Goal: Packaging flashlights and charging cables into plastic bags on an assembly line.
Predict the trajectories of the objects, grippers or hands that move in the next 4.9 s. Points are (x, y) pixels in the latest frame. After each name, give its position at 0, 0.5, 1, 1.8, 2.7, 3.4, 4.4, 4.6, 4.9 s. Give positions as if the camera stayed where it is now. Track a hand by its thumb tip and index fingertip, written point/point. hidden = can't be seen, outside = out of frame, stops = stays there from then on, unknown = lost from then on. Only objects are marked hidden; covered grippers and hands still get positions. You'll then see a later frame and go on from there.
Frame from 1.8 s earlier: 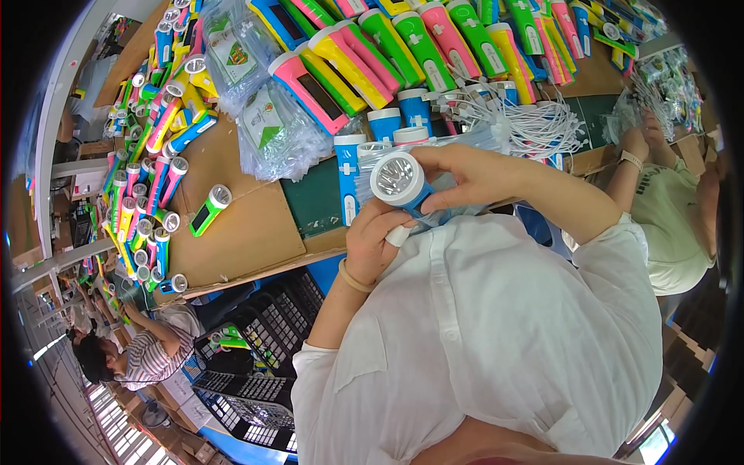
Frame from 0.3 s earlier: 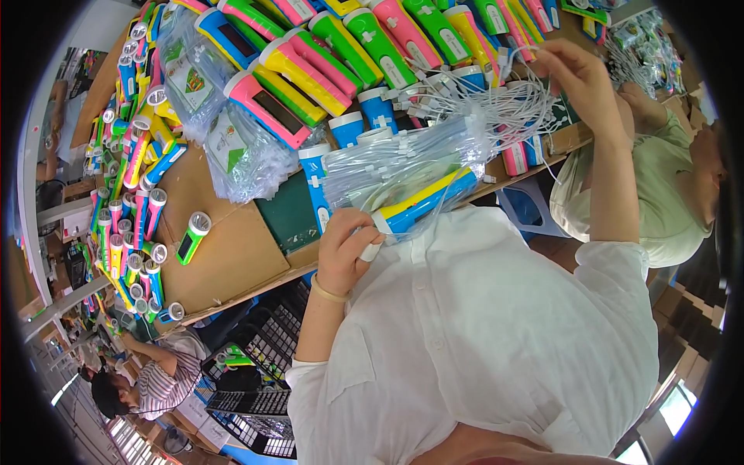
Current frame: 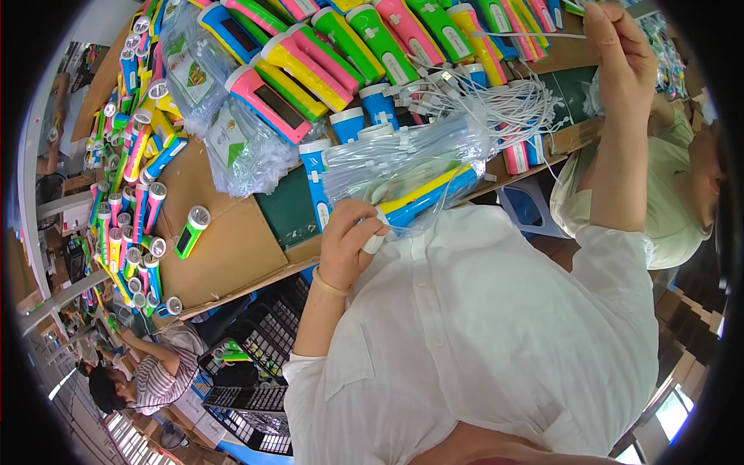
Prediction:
blue and yellow flashlight: (425, 199) (424, 196) (402, 211) (427, 213) hidden hidden hidden hidden hidden
clear plastic zip bag: (421, 200) (419, 199) (401, 212) (411, 208) hidden hidden hidden hidden hidden
clear plastic zip bag: hidden hidden hidden hidden hidden (412, 181) (400, 203) stops
white charging cable: (546, 36) (480, 145) (381, 204) hidden hidden hidden hidden hidden hidden
left hand: (386, 230)/(380, 223) (383, 229)/(376, 223) (367, 227)/(359, 219) (349, 211)/(360, 202) (386, 190)/(382, 178) (378, 196)/(384, 174) (363, 206)/(360, 198) stops
right hand: (598, 37)/(594, 8) (464, 144)/(473, 146) (389, 222)/(380, 197) (464, 175)/(465, 165) unknown

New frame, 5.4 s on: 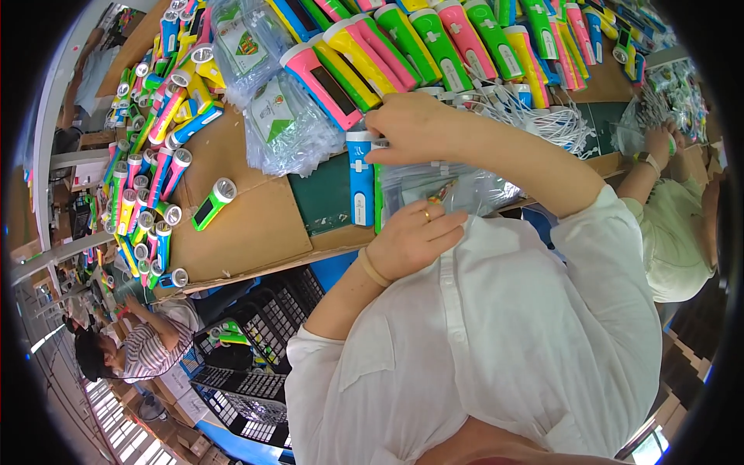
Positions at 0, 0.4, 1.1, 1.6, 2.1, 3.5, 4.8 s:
green and yellow flashlight: (379, 186) (375, 160) (483, 189) (450, 180) (458, 203) (473, 199) (463, 208)
clear plastic zip bag: (451, 194) (455, 194) (468, 208) (468, 209) (477, 210) (473, 203) (465, 211)
white charging cable: hidden hidden hidden hidden hidden (560, 146) (466, 194)
left hand: (441, 235)/(455, 229) (432, 234)/(450, 225) (437, 213)/(439, 206) (438, 214)/(439, 206) (437, 208)/(438, 199) (432, 215)/(431, 206) (414, 214)/(414, 205)
right hand: (380, 159)/(379, 131) (382, 152)/(365, 116) (516, 217)/(473, 165) (465, 204)/(456, 167) (472, 199)/(464, 184) (584, 136)/(583, 156) (479, 205)/(495, 198)

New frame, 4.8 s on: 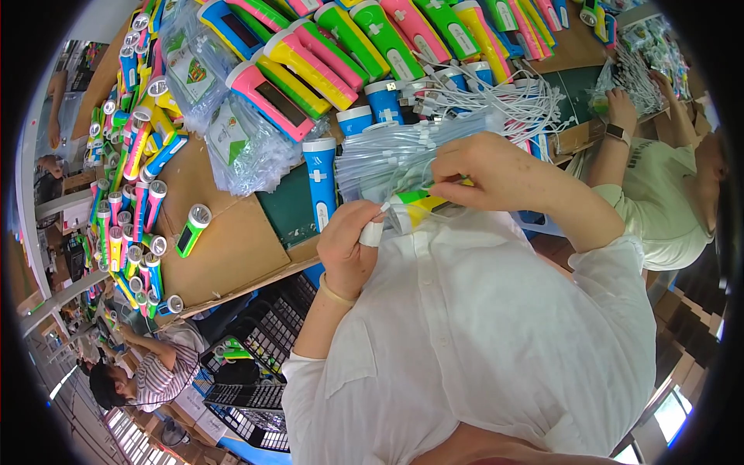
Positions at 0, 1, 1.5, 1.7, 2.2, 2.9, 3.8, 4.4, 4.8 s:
green and yellow flashlight: (428, 203) (463, 191) outside hidden hidden hidden hidden hidden hidden
blue and yellow flashlight: (322, 185) (322, 185) (322, 185) (322, 185) (322, 185) (322, 185) (323, 195) (483, 151) (454, 173)
clear plastic zip bag: (430, 207) (443, 194) outside hidden hidden hidden hidden hidden hidden
clear plastic zip bag: hidden hidden hidden hidden hidden (441, 177) (439, 182) (464, 183) (477, 190)
left hand: (379, 216)/(375, 208) (379, 193)/(378, 174) (420, 173)/(424, 155) (420, 177)/(425, 157) (420, 176)/(425, 159) (403, 186)/(402, 174) (445, 216)/(452, 207) (433, 212)/(436, 205) (438, 210)/(442, 202)
right hand: (443, 199)/(460, 189) (500, 158)/(501, 152) outside unknown

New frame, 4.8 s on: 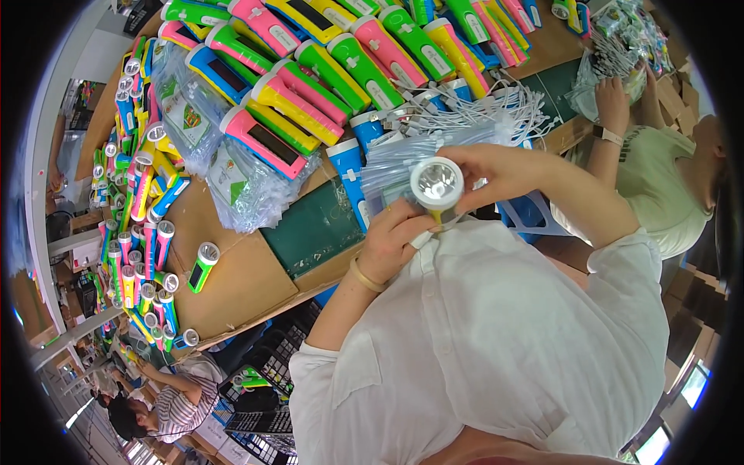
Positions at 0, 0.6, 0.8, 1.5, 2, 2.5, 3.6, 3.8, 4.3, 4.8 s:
blue and yellow flashlight: (438, 194) (451, 205) (452, 204) (450, 207) (449, 210) (448, 210) (443, 217) (447, 211) (503, 6) hidden
clear plastic zip bag: (463, 207) (453, 209) (454, 209) (450, 211) (450, 213) (448, 214) (424, 222) (431, 214) (507, 4) hidden
white charging cable: hidden hidden (473, 112) (576, 51) (528, 150) (556, 188) hidden hidden hidden hidden
left hand: (429, 230)/(431, 223) (418, 228)/(416, 221) (420, 228)/(417, 221) (410, 227)/(408, 220) (410, 227)/(405, 221) (409, 230)/(404, 224) (382, 231)/(380, 225) (374, 216)/(377, 211) (406, 197)/(413, 176) (409, 202)/(415, 184)
right hand: (464, 217)/(427, 180) (460, 161)/(455, 151) (488, 117)/(488, 112) (591, 60)/(574, 43) (525, 144)/(520, 146) (581, 186)/(569, 175) (446, 204)/(449, 194) (484, 185)/(486, 177) (549, 3)/outside outside

